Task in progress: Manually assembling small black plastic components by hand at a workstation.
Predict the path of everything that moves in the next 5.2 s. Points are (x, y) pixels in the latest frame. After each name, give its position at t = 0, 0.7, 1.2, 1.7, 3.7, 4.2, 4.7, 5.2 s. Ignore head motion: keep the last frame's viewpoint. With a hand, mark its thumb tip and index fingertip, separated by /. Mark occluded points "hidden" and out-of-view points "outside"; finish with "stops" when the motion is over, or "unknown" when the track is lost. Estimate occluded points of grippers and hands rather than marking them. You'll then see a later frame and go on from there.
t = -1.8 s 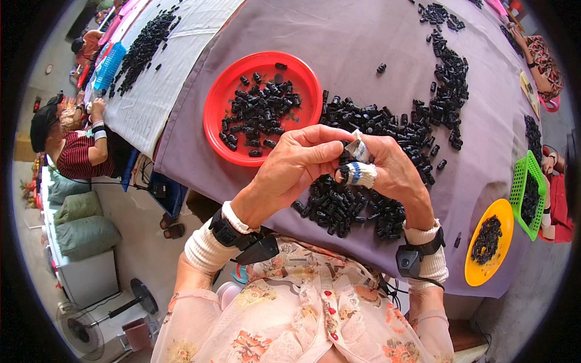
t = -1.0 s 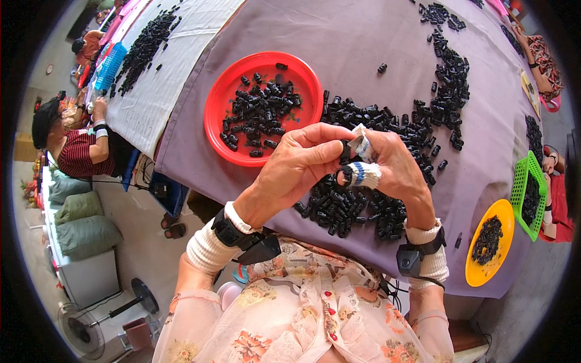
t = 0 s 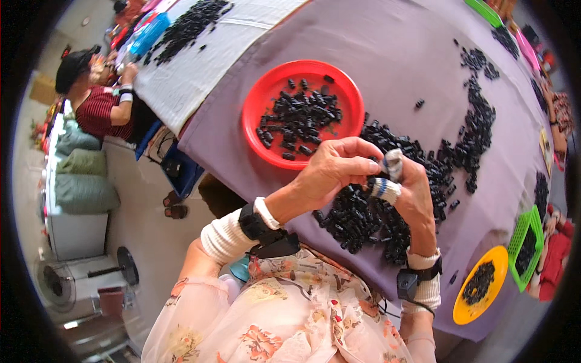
small black plastic cap: hidden hidden (381, 177) (375, 183) (371, 165) (372, 169) (372, 173) (372, 177)
left hand: (370, 164)/(377, 155) (280, 100)/(284, 96) (379, 181)/(381, 171) (370, 188)/(376, 178) (363, 155)/(375, 149) (365, 158)/(376, 153) (367, 164)/(377, 158) (369, 167)/(378, 161)
right hand: (367, 183)/(382, 174) (391, 176)/(402, 178) (423, 177)/(427, 183) (414, 180)/(415, 182) (361, 183)/(369, 170) (363, 186)/(369, 174) (364, 187)/(370, 180) (364, 189)/(371, 186)

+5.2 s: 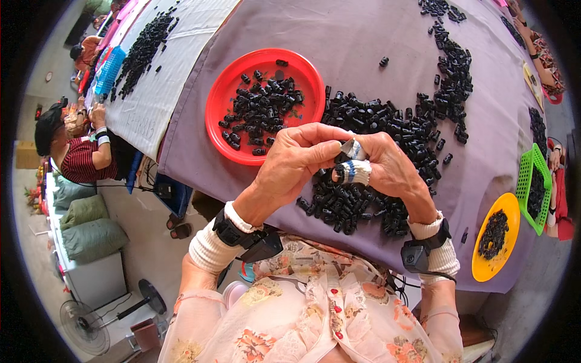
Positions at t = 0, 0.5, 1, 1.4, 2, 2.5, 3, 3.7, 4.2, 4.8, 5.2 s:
left hand: (335, 144)/(346, 135) (331, 145)/(343, 137) (334, 149)/(344, 138) (328, 136)/(340, 126) (334, 148)/(341, 129) (326, 136)/(340, 127) (328, 138)/(335, 128) (328, 145)/(343, 134) (330, 135)/(344, 131) (330, 138)/(342, 135) (333, 141)/(343, 138)
right hand: (338, 168)/(346, 162) (334, 175)/(348, 162) (334, 176)/(345, 167) (334, 173)/(347, 162) (338, 167)/(347, 151) (340, 164)/(348, 150) (342, 164)/(349, 149) (350, 159)/(359, 147) (337, 171)/(347, 153) (336, 172)/(345, 158) (336, 173)/(344, 163)

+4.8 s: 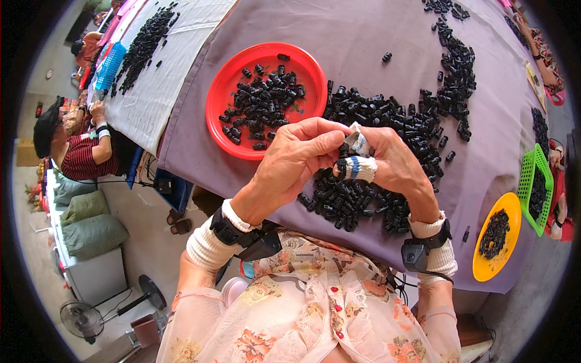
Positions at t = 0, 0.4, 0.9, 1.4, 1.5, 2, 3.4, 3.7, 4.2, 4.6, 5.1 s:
small black plastic cap: (345, 148) (344, 152) (345, 152) (344, 157) (344, 157) (346, 159) (341, 150) (342, 153) (344, 140) (342, 139) (347, 134)
right hand: (338, 167)/(347, 154) (338, 169)/(346, 158) (335, 171)/(347, 159) (336, 174)/(347, 163) (335, 175)/(347, 164) (337, 178)/(351, 166) (336, 171)/(349, 155) (339, 171)/(347, 154) (340, 163)/(354, 147) (341, 165)/(353, 148) (344, 155)/(358, 138)

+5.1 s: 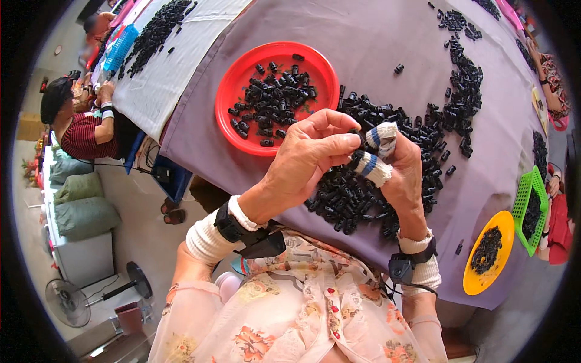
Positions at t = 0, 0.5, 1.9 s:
right hand: (353, 159)/(367, 144) (354, 157)/(365, 139) (347, 170)/(360, 152)

